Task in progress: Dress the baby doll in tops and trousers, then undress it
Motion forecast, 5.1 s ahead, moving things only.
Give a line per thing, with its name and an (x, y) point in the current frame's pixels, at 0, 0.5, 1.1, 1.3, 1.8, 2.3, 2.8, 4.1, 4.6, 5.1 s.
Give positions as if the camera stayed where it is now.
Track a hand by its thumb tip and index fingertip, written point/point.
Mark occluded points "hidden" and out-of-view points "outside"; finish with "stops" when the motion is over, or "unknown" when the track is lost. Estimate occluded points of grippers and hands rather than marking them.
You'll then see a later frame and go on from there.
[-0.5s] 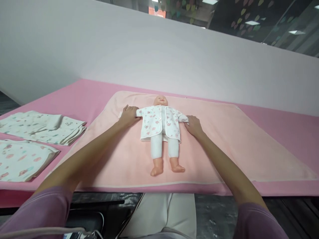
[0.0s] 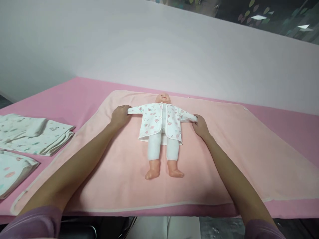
left hand: (131, 114)/(131, 109) (120, 110)/(120, 106) (121, 109)/(118, 105) (122, 109)/(117, 105) (121, 109)/(117, 105) (121, 108)/(117, 105) (137, 106)/(137, 104) unknown
right hand: (194, 122)/(193, 115) (203, 121)/(200, 118) (199, 121)/(201, 123) (199, 117)/(201, 123) (200, 116)/(203, 119) (203, 121)/(205, 117) (192, 117)/(192, 111) outside unknown

